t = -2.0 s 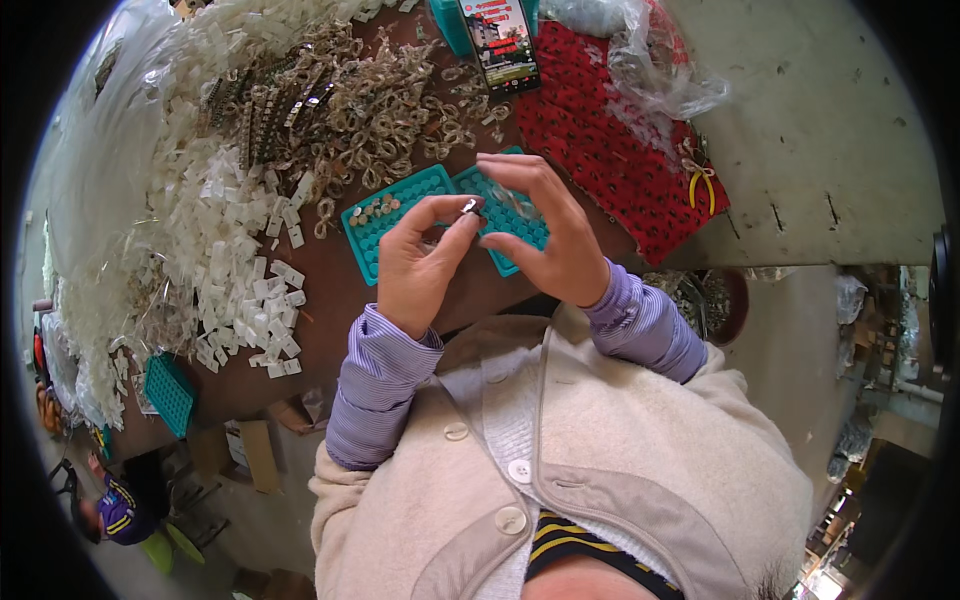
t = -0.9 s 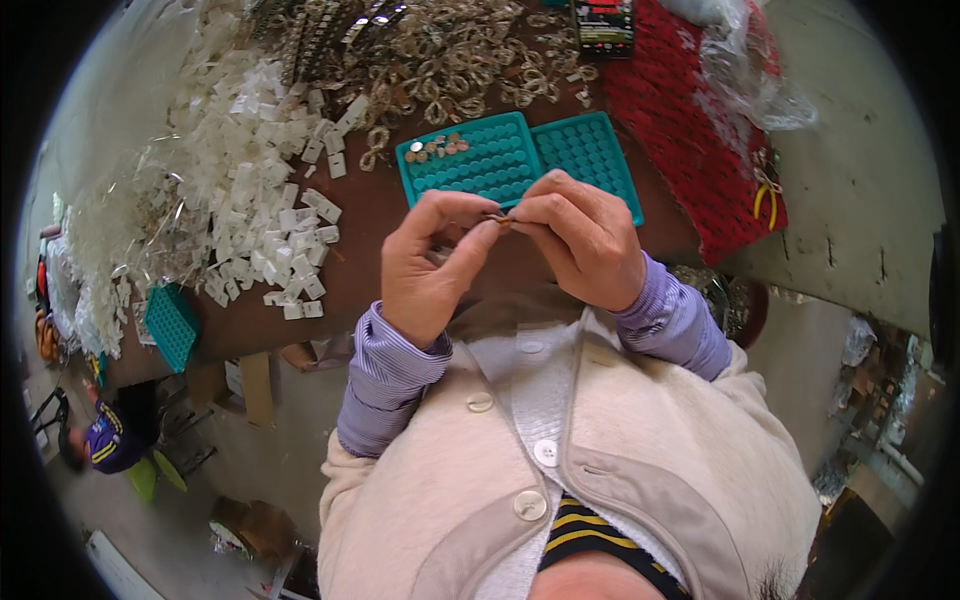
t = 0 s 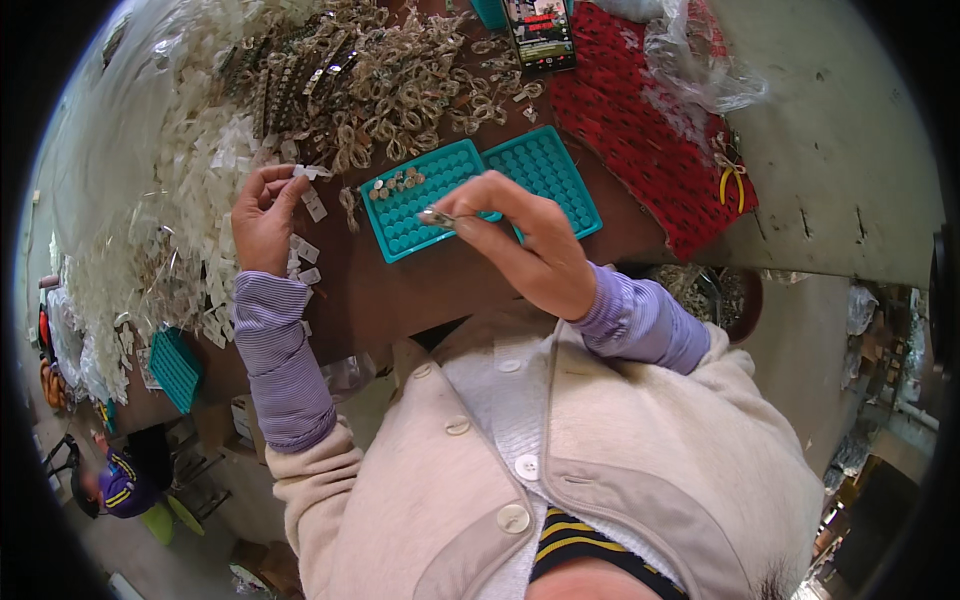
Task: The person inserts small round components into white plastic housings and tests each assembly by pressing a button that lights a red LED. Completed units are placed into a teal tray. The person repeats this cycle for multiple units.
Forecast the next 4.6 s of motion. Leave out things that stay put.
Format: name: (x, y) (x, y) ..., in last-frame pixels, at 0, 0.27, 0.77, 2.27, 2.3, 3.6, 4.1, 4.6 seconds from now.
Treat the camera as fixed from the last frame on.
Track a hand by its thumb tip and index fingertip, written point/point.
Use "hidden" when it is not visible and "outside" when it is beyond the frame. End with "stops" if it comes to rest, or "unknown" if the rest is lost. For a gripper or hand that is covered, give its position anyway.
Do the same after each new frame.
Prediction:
coiled LED wire string: (439, 219) (398, 232) (385, 261) (437, 266) (437, 270) (450, 278) (412, 256) (461, 254)
white hinged plastic housing: (309, 174) (366, 221) (361, 238) (415, 250) (419, 251) (425, 222) (363, 209) (440, 204)
silver button battery: hidden hidden hidden hidden hidden hidden (407, 180) (435, 215)
left hand: (297, 175)/(291, 168) (359, 244)/(342, 221) (358, 263)/(354, 245) (421, 269)/(402, 252) (424, 271)/(404, 253) (420, 243)/(419, 230) (351, 232)/(366, 214) (451, 240)/(433, 205)
right hand: (466, 221)/(458, 217) (414, 238)/(412, 233) (401, 266)/(404, 256) (453, 275)/(457, 278) (452, 276)/(458, 279) (452, 236)/(455, 228) (422, 181)/(414, 177) (458, 221)/(450, 210)

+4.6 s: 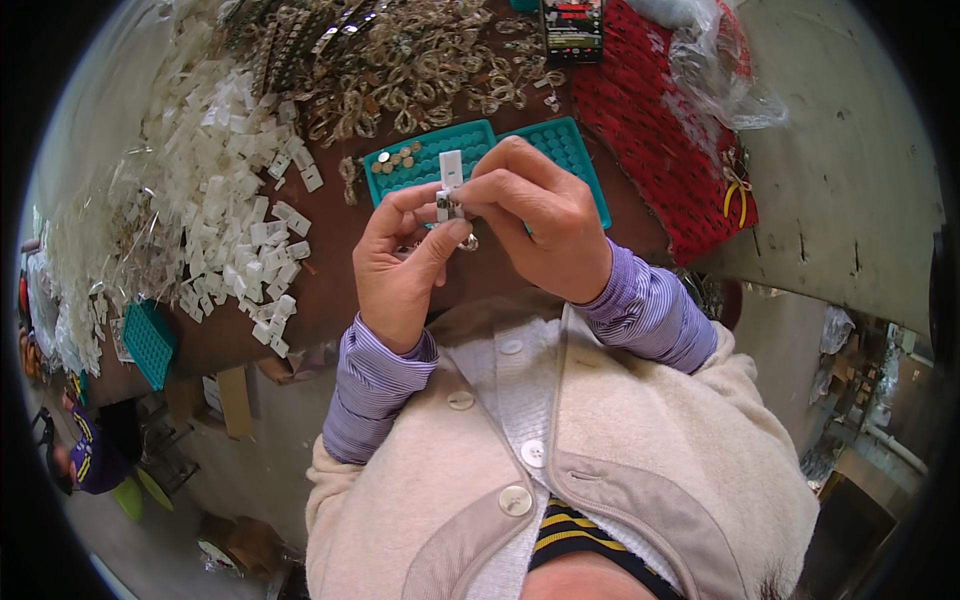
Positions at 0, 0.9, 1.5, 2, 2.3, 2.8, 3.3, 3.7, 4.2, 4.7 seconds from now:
coiled LED wire string: (468, 240) (425, 250) (461, 260) (478, 262) (509, 228) (556, 176) (536, 258) (577, 271) (429, 252) (457, 279)
white hinged plastic housing: (450, 184) (396, 191) (448, 196) (473, 219) (518, 191) (537, 153) (590, 207) (578, 220) (438, 211) (430, 208)
left hand: (459, 224)/(442, 185) (403, 220)/(402, 198) (450, 225)/(454, 205) (459, 239)/(465, 207) (502, 196)/(503, 184) (533, 159)/(544, 146) (569, 200)/(583, 192) (558, 209)/(568, 217) (433, 149)/(472, 163) (482, 184)/(475, 170)
right hand: (472, 206)/(466, 193) (417, 199)/(420, 186) (480, 221)/(475, 203) (490, 214)/(505, 202) (533, 214)/(557, 213) (659, 172)/(667, 162) (605, 198)/(623, 196) (588, 222)/(600, 221) (537, 105)/(538, 90) (511, 184)/(520, 167)

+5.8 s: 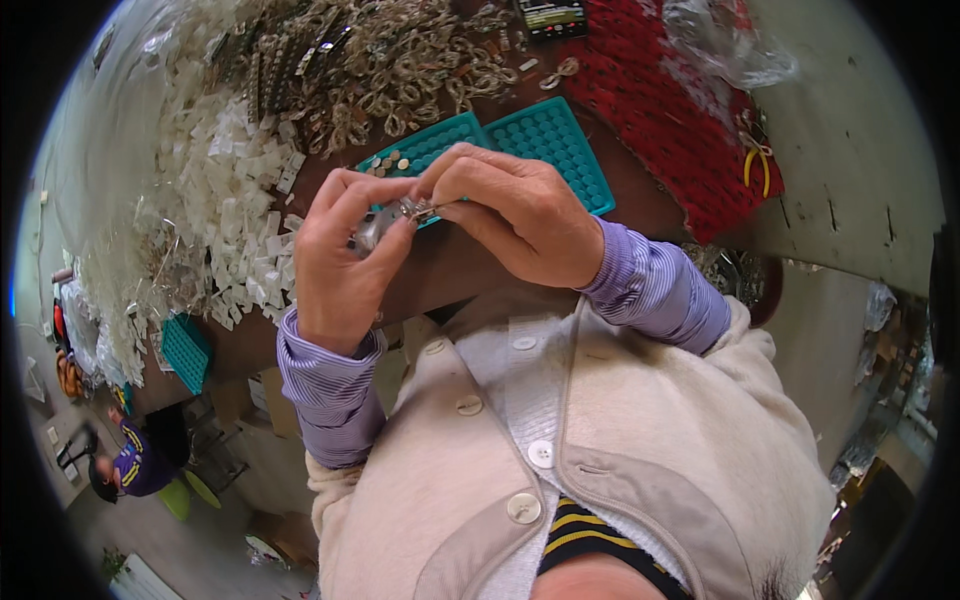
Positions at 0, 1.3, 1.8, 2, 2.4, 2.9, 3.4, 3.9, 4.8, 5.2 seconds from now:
coiled LED wire string: hidden (430, 305) (437, 322) (426, 321) (391, 320) (389, 312) (428, 321) (395, 314) (452, 317) (445, 314)
white hinged plastic housing: (367, 235) (384, 236) (388, 251) (384, 250) (347, 262) (369, 255) (394, 247) (405, 244) (425, 238) (420, 235)
coiled LED wire string: (422, 211) (484, 214) (505, 218) (486, 225) (409, 243) (409, 233) (453, 239) (419, 234) (488, 231) (483, 240)
white hinged plastic housing: (393, 214) (406, 189) (411, 208) (410, 204) (363, 202) (369, 192) (425, 186) (370, 200) (463, 189) (466, 195)
silver button battery: hidden hidden hidden hidden (403, 166) (395, 160) (416, 207) hidden hidden hidden
left hand: (400, 216)/(400, 185) (417, 203)/(405, 204) (428, 214)/(417, 206) (418, 220)/(414, 215) (359, 227)/(368, 209) (357, 219)/(372, 197) (429, 223)/(420, 194) (372, 222)/(382, 208) (454, 211)/(467, 198) (445, 206)/(460, 190)
right hand: (454, 203)/(451, 202) (460, 216)/(463, 206) (467, 219)/(475, 209) (455, 222)/(456, 214) (409, 182)/(414, 158) (407, 154)/(406, 151) (434, 215)/(428, 202) (399, 156)/(396, 155) (485, 184)/(479, 163) (483, 200)/(488, 181)

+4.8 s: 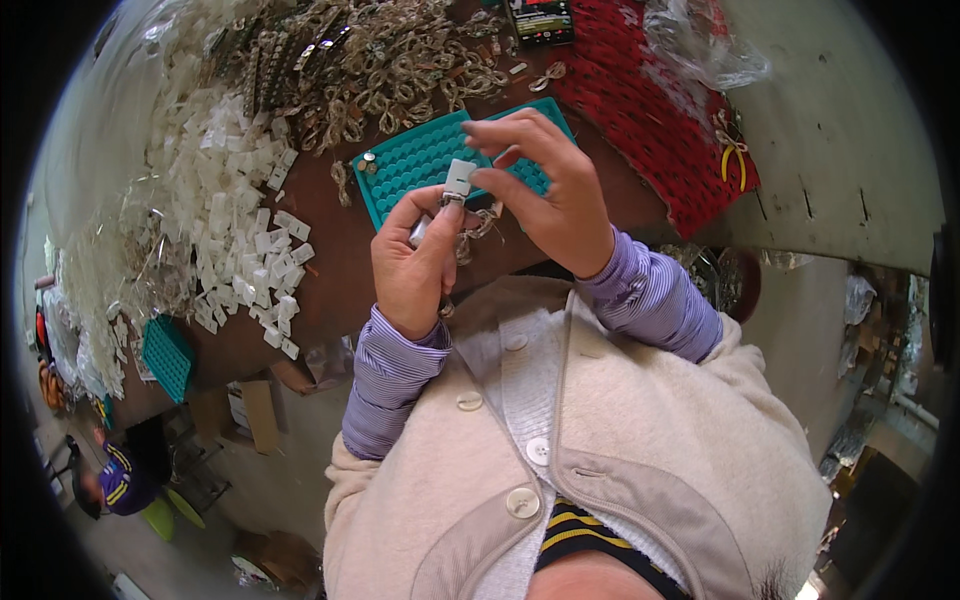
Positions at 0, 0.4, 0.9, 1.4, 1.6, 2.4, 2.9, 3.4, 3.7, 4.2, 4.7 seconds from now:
coiled LED wire string: (447, 309) (439, 307) (468, 271) (443, 282) (459, 288) (475, 305) (476, 307) (454, 310) (441, 312) (418, 315) hidden
white hinged plastic housing: (420, 231) (414, 228) (429, 214) (444, 200) (464, 202) (467, 214) (469, 223) (400, 269) (389, 261) (367, 245) (351, 232)
coiled LED wire string: (482, 223) (476, 233) (530, 210) (509, 207) (529, 212) (530, 226) (513, 243) (499, 235) (484, 261) (488, 237) (437, 220)
white hinged plastic housing: (458, 183) (462, 187) (517, 168) (488, 184) (514, 187) (517, 198) (524, 206) (445, 242) (441, 253) (445, 244) (439, 244)
left hand: (449, 203)/(460, 192) (440, 199)/(454, 185) (490, 166)/(505, 165) (475, 186)/(486, 165) (493, 192)/(508, 170) (508, 201)/(517, 178) (515, 212)/(520, 201) (440, 244)/(434, 223) (452, 248)/(449, 204) (417, 212)/(404, 192) (383, 218)/(370, 194)
right hand: (482, 175)/(477, 154) (479, 192)/(485, 172) (555, 173)/(570, 154) (641, 84)/(645, 80) (626, 112)/(634, 107) (552, 195)/(562, 185) (540, 220)/(557, 207) (549, 242)/(553, 222) (477, 240)/(481, 227) (463, 223)/(466, 201) (464, 222)/(460, 219)

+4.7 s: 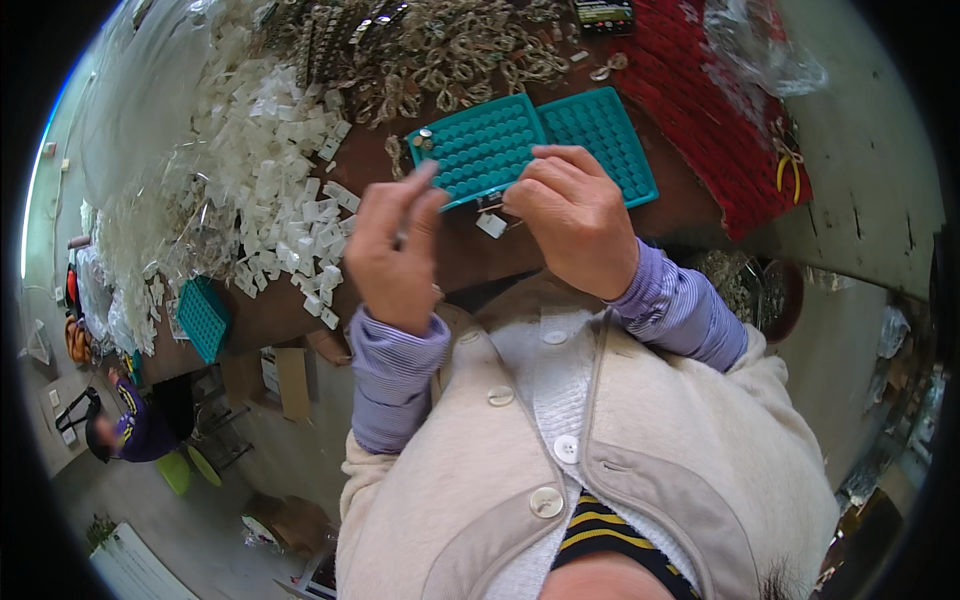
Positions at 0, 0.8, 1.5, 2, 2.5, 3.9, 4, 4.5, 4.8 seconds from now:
coiled LED wire string: hidden hidden (431, 307) (430, 308) (430, 309) (442, 303) (454, 300) (405, 297) (414, 300)
white hinged plastic housing: (403, 206) (381, 188) (385, 246) (426, 236) hidden (412, 226) (424, 221) (400, 226) (387, 229)
coiled LED wire string: (492, 201) (473, 206) (446, 210) (453, 207) (460, 204) (474, 205) (475, 205) (426, 229) (434, 222)
white hinged plastic housing: hidden (424, 158) (420, 195) (470, 192) (437, 194) (437, 160) (455, 158) (383, 177) (411, 170)
left hand: (437, 195)/(424, 170) (407, 179)/(401, 157) (430, 220)/(411, 202) (475, 226)/(460, 207) (423, 201)/(445, 200) (440, 201)/(431, 170) (465, 198)/(454, 167) (386, 201)/(396, 185) (414, 202)/(413, 182)
right hand: (519, 205)/(516, 202) (501, 196)/(504, 190) (463, 216)/(470, 213) (499, 230)/(502, 223) (494, 218)/(507, 219) (454, 188)/(451, 176) (477, 195)/(468, 176) (429, 131)/(428, 124) (417, 181)/(417, 166)

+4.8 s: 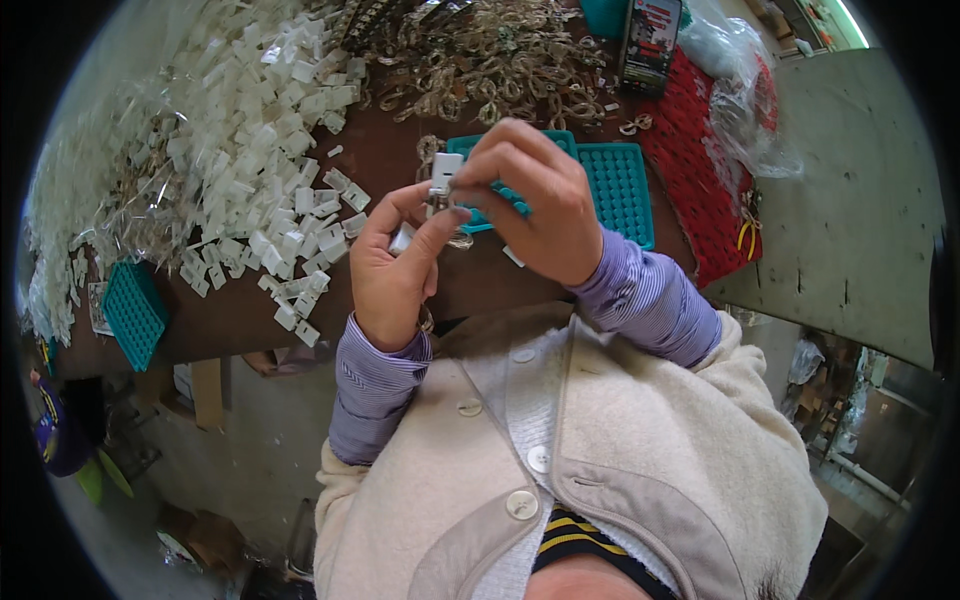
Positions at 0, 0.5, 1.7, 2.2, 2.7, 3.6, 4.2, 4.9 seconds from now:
coiled LED wire string: (426, 322) (498, 345) (559, 320) (570, 278) (576, 291) (582, 306) (586, 315) (566, 306)
white hinged plastic housing: (402, 238) (484, 255) hidden hidden hidden (613, 231) hidden hidden
coiled LED wire string: (459, 240) (542, 265) (587, 253) (612, 222) (612, 228) (630, 248) (640, 260) (569, 256)
white hinged plastic housing: (444, 178) (533, 201) (606, 210) (611, 186) (612, 192) (655, 230) (638, 226) (566, 211)
left hand: (444, 215)/(440, 192) (530, 241)/(524, 218) (594, 214)/(590, 214) (602, 181)/(607, 184) (607, 192)/(613, 178) (649, 247)/(654, 208) (632, 218)/(638, 208) (543, 155)/(595, 204)
right hand: (462, 194)/(474, 179) (549, 235)/(571, 227) (613, 238)/(641, 234) (642, 200)/(657, 188) (711, 192)/(711, 186) (671, 214)/(673, 192) (680, 243)/(693, 242) (627, 131)/(634, 121)

